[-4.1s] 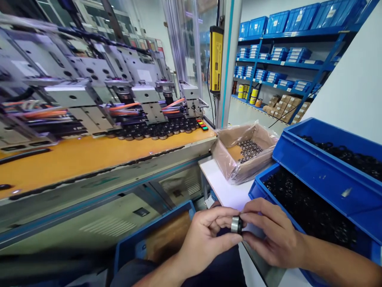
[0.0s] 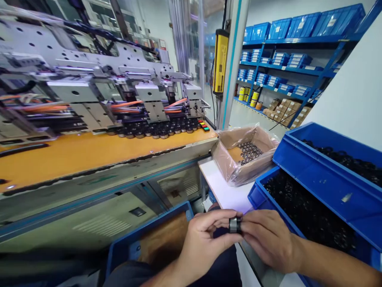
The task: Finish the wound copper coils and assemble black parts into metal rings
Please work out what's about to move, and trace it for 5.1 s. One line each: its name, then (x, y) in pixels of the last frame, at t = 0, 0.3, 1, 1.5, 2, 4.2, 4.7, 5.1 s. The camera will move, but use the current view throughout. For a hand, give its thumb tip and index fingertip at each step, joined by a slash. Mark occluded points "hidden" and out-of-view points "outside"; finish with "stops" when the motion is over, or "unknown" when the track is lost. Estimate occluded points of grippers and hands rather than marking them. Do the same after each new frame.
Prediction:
metal stator ring: (233, 226) (235, 231) (240, 237) (240, 238) (244, 231) hidden hidden hidden
black plastic end cap: (239, 226) (241, 231) (245, 236) (240, 231) (243, 224) hidden hidden hidden
left hand: (241, 240)/(240, 216) (243, 246)/(241, 218) (252, 256)/(241, 230) (243, 245)/(247, 229) (236, 229)/(243, 214) unknown
right hand: (248, 231)/(242, 229) (249, 234)/(243, 223) (251, 247)/(243, 231) (252, 241)/(241, 232) (252, 236)/(247, 228) unknown

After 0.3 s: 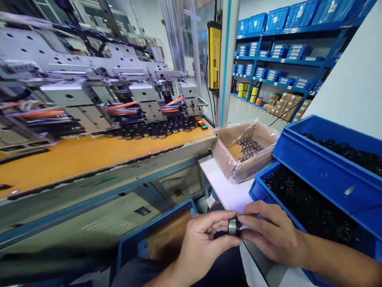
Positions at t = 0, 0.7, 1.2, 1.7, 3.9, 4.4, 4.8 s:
metal stator ring: (233, 227) (238, 233) (237, 234) (242, 228) hidden hidden hidden
left hand: (241, 242)/(238, 215) (250, 252)/(239, 227) (241, 242)/(244, 226) (233, 226)/(240, 210) unknown
right hand: (246, 230)/(240, 219) (249, 243)/(240, 228) (249, 237)/(238, 228) (249, 232)/(244, 224) unknown

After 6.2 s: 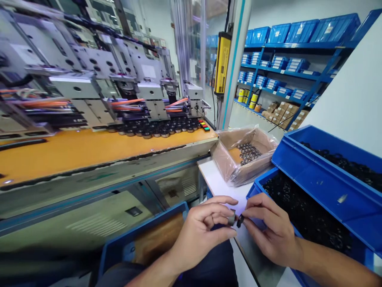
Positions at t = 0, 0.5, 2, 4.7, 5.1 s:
metal stator ring: (232, 218) (238, 216) (239, 225) (216, 205) (241, 227)
black plastic insert: (241, 221) (243, 216) (245, 226) (212, 205) (238, 227)
left hand: (237, 232)/(235, 218) (244, 230)/(242, 207) (246, 243)/(243, 215) (225, 218)/(221, 197) (251, 246)/(248, 218)
right hand: (247, 220)/(242, 217) (249, 214)/(243, 210) (252, 230)/(245, 220) (309, 162)/(307, 159) (250, 233)/(249, 235)

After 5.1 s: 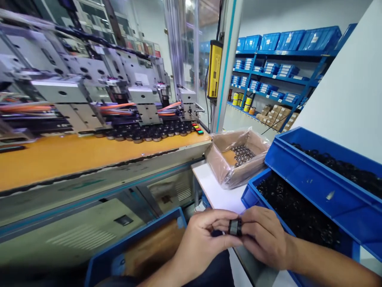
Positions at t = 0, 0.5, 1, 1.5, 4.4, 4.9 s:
left hand: (243, 245)/(239, 218) (243, 250)/(240, 220) (252, 247)/(241, 217) (246, 243)/(241, 221) (246, 162)/(246, 163) (250, 158)/(248, 158)
right hand: (242, 233)/(241, 235) (245, 233)/(241, 224) (248, 237)/(242, 224) (247, 233)/(240, 226) unknown

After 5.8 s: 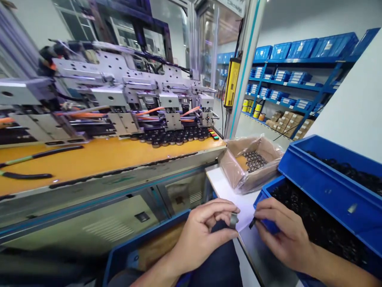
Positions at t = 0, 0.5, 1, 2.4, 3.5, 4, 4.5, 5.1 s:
metal stator ring: (234, 221) (248, 230) (246, 229) (246, 231) (228, 223) (214, 211) (235, 213) (249, 222)
black plastic insert: (252, 223) (254, 232) (252, 231) (252, 232) (225, 223) (211, 212) (232, 213) (245, 222)
left hand: (238, 235)/(238, 213) (255, 251)/(251, 220) (254, 248)/(250, 221) (254, 252)/(250, 222) (236, 240)/(229, 227) (226, 229)/(222, 207) (244, 228)/(242, 207) (258, 239)/(254, 215)
right hand: (261, 217)/(255, 215) (259, 231)/(254, 225) (258, 236)/(253, 225) (258, 239)/(252, 228) unknown

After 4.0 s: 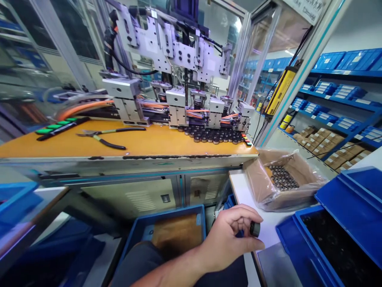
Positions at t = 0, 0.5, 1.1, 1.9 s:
metal stator ring: (255, 229) (279, 240) (294, 258) (301, 271)
black plastic insert: (251, 228) (274, 239) (290, 256) hidden
left hand: (270, 257)/(264, 227) (292, 265)/(286, 235) (308, 286)/(301, 251) outside/(314, 263)

